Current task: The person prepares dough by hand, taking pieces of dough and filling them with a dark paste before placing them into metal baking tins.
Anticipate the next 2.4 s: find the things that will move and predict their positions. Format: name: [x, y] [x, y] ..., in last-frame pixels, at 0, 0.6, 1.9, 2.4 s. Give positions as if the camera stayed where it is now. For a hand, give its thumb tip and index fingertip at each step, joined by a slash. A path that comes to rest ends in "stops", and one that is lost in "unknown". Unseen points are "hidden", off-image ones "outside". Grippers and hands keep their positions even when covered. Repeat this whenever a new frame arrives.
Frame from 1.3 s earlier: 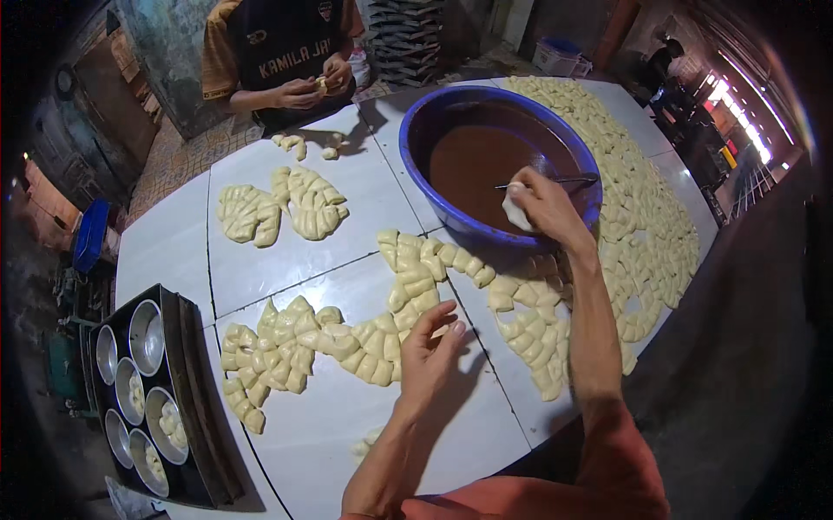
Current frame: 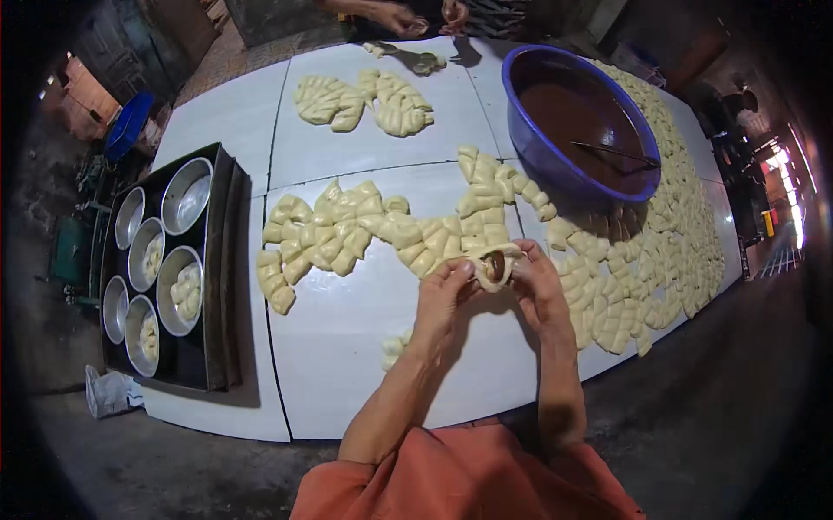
pale dough piece: [493, 266] [457, 280] [426, 382] [426, 375]
left hand: [470, 263]/[477, 260] [449, 272]/[448, 258] [381, 374]/[369, 342] [402, 370]/[380, 341]
right hand: [511, 264]/[510, 244] [459, 278]/[455, 270] [436, 381]/[446, 369] [436, 374]/[451, 357]

